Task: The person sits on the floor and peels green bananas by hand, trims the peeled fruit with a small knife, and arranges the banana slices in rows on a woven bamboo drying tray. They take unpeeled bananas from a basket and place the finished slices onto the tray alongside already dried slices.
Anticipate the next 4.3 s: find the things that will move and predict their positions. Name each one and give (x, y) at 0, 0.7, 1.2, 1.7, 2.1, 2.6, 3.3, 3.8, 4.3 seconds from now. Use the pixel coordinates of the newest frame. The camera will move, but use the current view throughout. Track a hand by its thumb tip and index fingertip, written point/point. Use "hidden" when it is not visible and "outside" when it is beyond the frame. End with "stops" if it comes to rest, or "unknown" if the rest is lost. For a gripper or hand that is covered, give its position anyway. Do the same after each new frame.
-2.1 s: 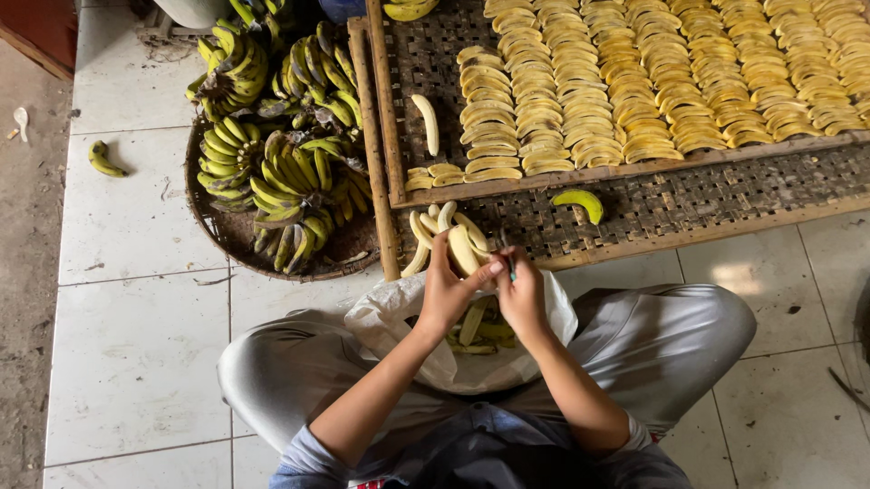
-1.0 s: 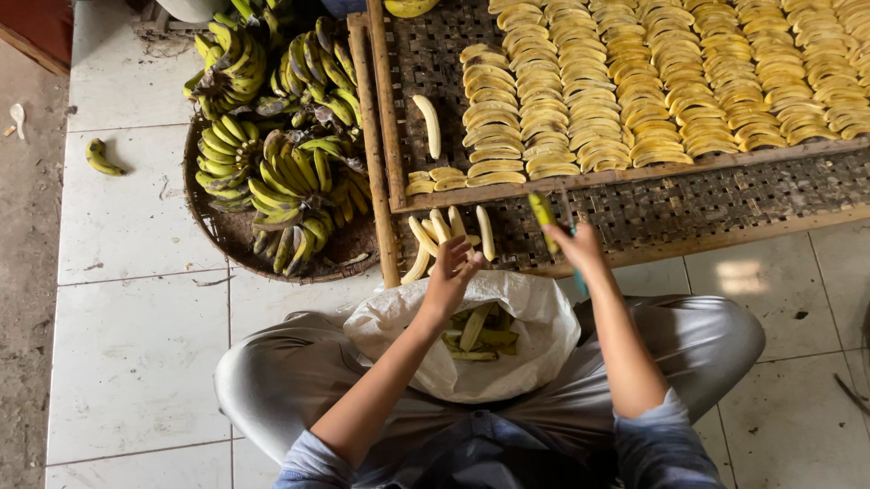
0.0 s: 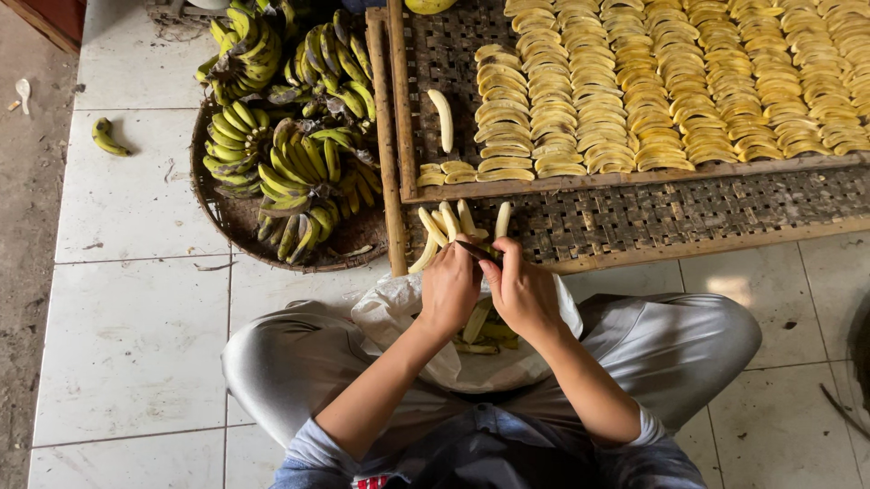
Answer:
small knife with turquoise handle: (487, 255) (528, 340) (502, 263) (529, 258) (541, 277) (560, 270) (515, 304) (500, 30) hidden
bunch of green bananas: (430, 4) (430, 4) (430, 4) (430, 4) (430, 4) (430, 4) (430, 4) (430, 4) outside
small green banana: (469, 247) (454, 236) (470, 260) (467, 238) (467, 230) (504, 262) (446, 235) (448, 276) (476, 292)
left hand: (479, 259)/(475, 237) (436, 236)/(455, 207) (444, 237)/(475, 227) (471, 241)/(469, 235) (469, 238)/(470, 233) (504, 258)/(507, 247) (453, 233)/(449, 232) (456, 287)/(449, 285) (484, 313)/(475, 305)
right hand: (485, 263)/(499, 245) (503, 312)/(502, 321) (485, 263)/(487, 260) (521, 238)/(511, 254) (513, 293)/(516, 274) (528, 263)/(532, 250) (496, 315)/(492, 300) (469, 17)/(486, 38) outside/(476, 7)

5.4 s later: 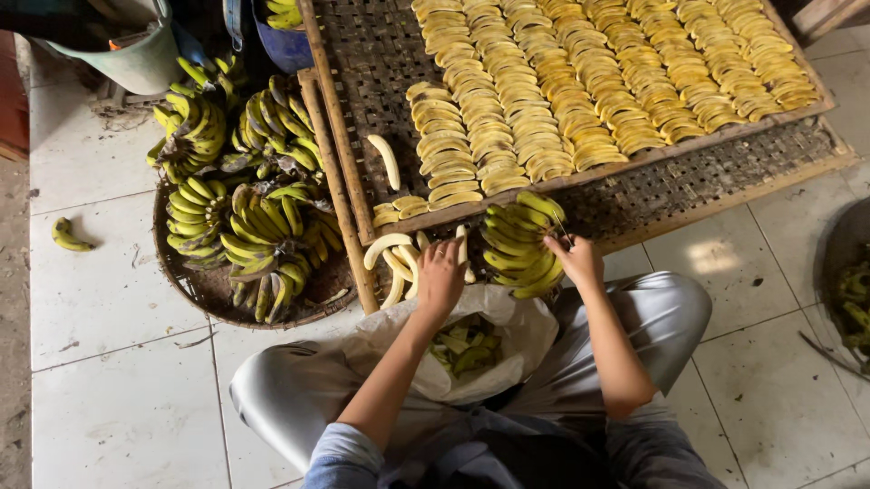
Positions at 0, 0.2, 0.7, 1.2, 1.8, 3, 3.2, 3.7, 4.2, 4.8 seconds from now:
small knife with turquoise handle: hidden hidden (559, 291) (519, 321) (490, 291) (466, 299) (469, 295) (492, 284) (513, 287) (547, 268)
small green banana: hidden hidden (549, 281) (498, 287) (479, 284) (420, 275) (426, 283) (453, 267) (415, 257) (412, 258)
left hand: (466, 261)/(460, 233) (483, 290)/(479, 261) (534, 311)/(522, 251) (509, 302)/(501, 274) (483, 300)/(482, 261) (391, 265)/(416, 249) (400, 257)/(422, 246) (469, 279)/(452, 242) (430, 274)/(414, 235) (421, 258)/(408, 235)
right hand: (537, 232)/(555, 243) (531, 257)/(563, 241) (550, 258)/(538, 270) (514, 274)/(506, 267) (487, 295)/(496, 274) (448, 303)/(456, 288) (450, 289)/(450, 289) (481, 266)/(475, 277) (494, 271)/(488, 288) (504, 268)/(511, 247)

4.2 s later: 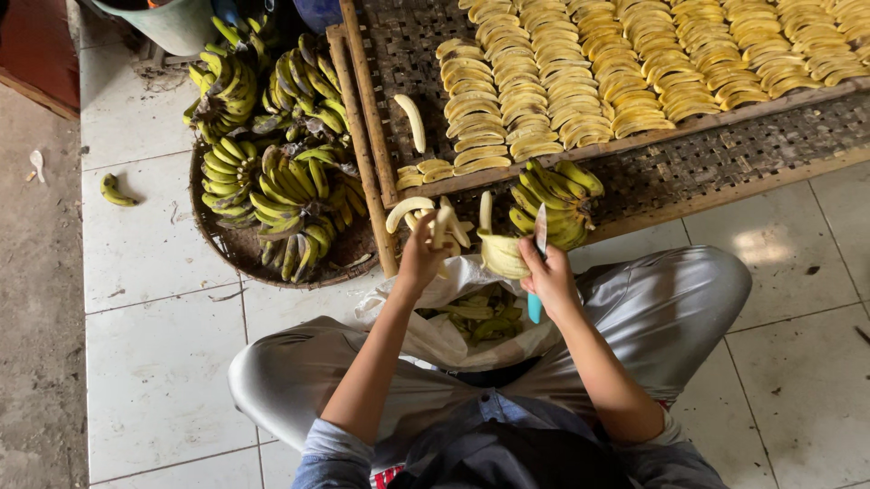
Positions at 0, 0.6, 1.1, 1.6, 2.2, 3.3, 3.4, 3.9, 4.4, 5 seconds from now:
small knife with turquoise handle: (538, 264) (576, 246) (607, 231) (527, 254) (539, 250) (520, 242) (527, 248) (522, 277) (484, 230) (515, 218)
small green banana: hidden hidden (595, 200) (495, 244) (502, 259) (481, 239) (479, 242) (429, 229) (459, 238) (452, 236)
left hand: (454, 247)/(440, 206) (446, 229)/(433, 205) (498, 252)/(482, 219) (482, 251)/(492, 224) (483, 255)/(502, 240) (470, 240)/(478, 224) (465, 238)/(481, 229) (408, 217)/(423, 198) (450, 225)/(467, 231) (456, 223)/(457, 221)
right hand: (520, 246)/(513, 263) (531, 244)/(540, 223) (590, 209)/(592, 206) (521, 254)/(530, 219) (529, 253)/(523, 247) (477, 245)/(481, 225) (489, 241)/(488, 230) (503, 283)/(504, 272) (469, 235)/(477, 241) (505, 219)/(505, 222)

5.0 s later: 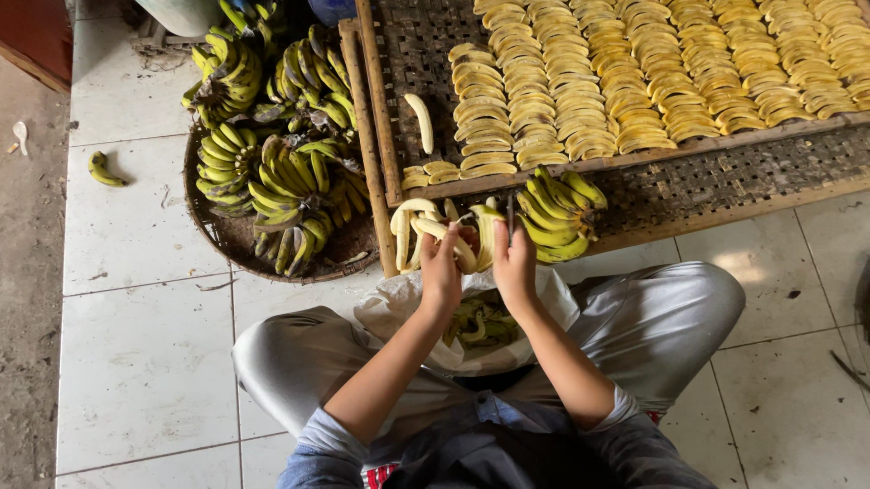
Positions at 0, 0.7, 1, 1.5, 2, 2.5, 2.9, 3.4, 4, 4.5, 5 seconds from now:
small knife with turquoise handle: (511, 225) (498, 269) (522, 261) (556, 250) (599, 228) (527, 246) (519, 251) (501, 237) (531, 298) (495, 252) hidden
small green banana: (450, 239) (449, 231) (420, 225) (432, 217) (434, 216) (434, 216) (434, 216) (434, 216) hidden hidden hidden
small green banana: hidden hidden hidden hidden (584, 211) (495, 247) (498, 252) (484, 242) (458, 243) (470, 232) (474, 232)
left hand: (452, 226)/(453, 225) (471, 237)/(453, 232) (439, 223)/(420, 213) (460, 224)/(448, 207) (482, 234)/(477, 223) (508, 256)/(488, 234) (509, 262)/(493, 239) (491, 253)/(482, 234) (473, 248)/(460, 224) (459, 235)/(468, 242) (470, 232)/(469, 228)
right hand: (501, 226)/(501, 229) (482, 262)/(488, 250) (486, 300)/(487, 279) (503, 230)/(519, 210) (619, 185)/(632, 190) (527, 247)/(525, 224) (516, 256)/(518, 233) (494, 239)/(504, 233) (520, 262)/(525, 300) (477, 248)/(490, 241) (491, 240)/(496, 238)

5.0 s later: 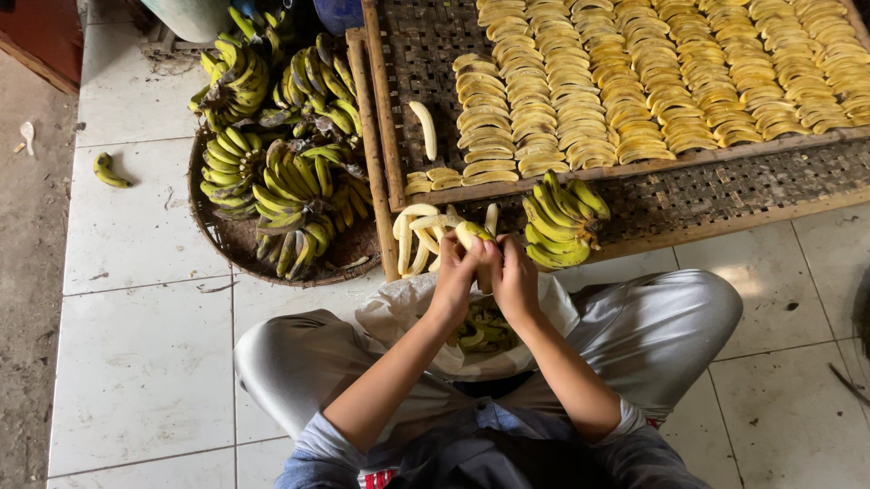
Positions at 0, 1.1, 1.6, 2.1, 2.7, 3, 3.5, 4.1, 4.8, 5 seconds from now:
small knife with turquoise handle: hidden (526, 287) (550, 265) (585, 299) (603, 256) (582, 249) (541, 258) (557, 287) (521, 267) (541, 255)
small green banana: (474, 239) (503, 248) (477, 246) (427, 230) hidden hidden hidden hidden hidden hidden
small green banana: hidden hidden hidden hidden (608, 226) (556, 232) (512, 260) (517, 278) (481, 231) (495, 238)
left hand: (471, 239)/(469, 235) (489, 236)/(495, 224) (480, 236)/(478, 215) (433, 218)/(421, 205) (457, 231)/(453, 223) (514, 263)/(500, 233) (490, 264)/(509, 244) (498, 271)/(510, 263) (477, 237)/(473, 227) (493, 249)/(491, 237)
right hand: (492, 247)/(496, 246) (532, 234)/(515, 229) (552, 230)/(535, 228) (514, 248)/(539, 218) (636, 205)/(628, 212) (557, 235)/(565, 225) (532, 261)/(538, 237) (551, 249)/(525, 272) (497, 270)/(500, 256) (508, 244)/(512, 225)

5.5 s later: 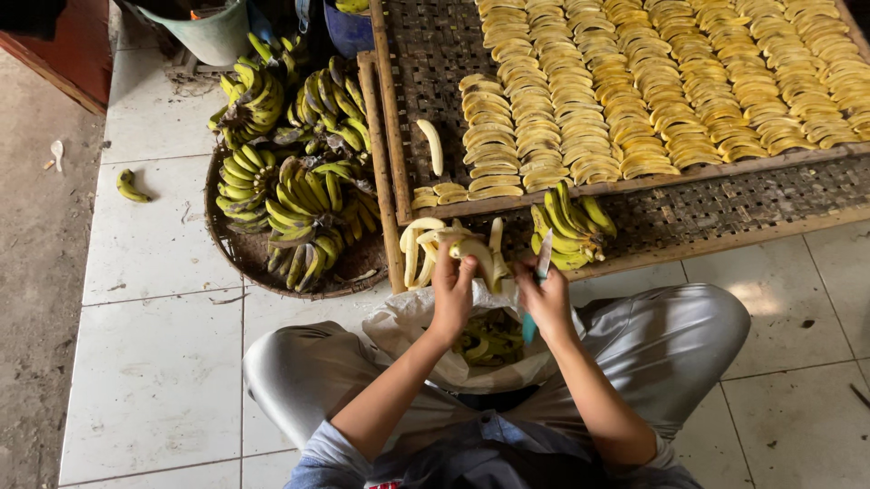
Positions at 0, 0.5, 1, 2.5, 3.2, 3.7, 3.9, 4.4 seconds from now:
small knife with turquoise handle: (537, 283) (549, 270) (542, 272) hidden (592, 244) (562, 263) (537, 271) (542, 281)
small green banana: (476, 255) (499, 261) (514, 269) (447, 244) (504, 259) stops
small green banana: hidden hidden hidden hidden (592, 220) (535, 250) (509, 266) (518, 274)
left hand: (473, 254)/(468, 237) (510, 271)/(499, 253) (515, 281)/(509, 268) (428, 232)/(434, 222) (466, 244)/(467, 232) (515, 283)/(495, 239) (507, 280)/(498, 255) (514, 292)/(501, 266)
right hand: (518, 270)/(516, 267) (516, 270)/(523, 249) (532, 247)/(524, 254) (534, 233)/(547, 220) (598, 196)/(616, 197) (533, 248)/(540, 236) (504, 272)/(515, 252) (524, 279)/(538, 257)

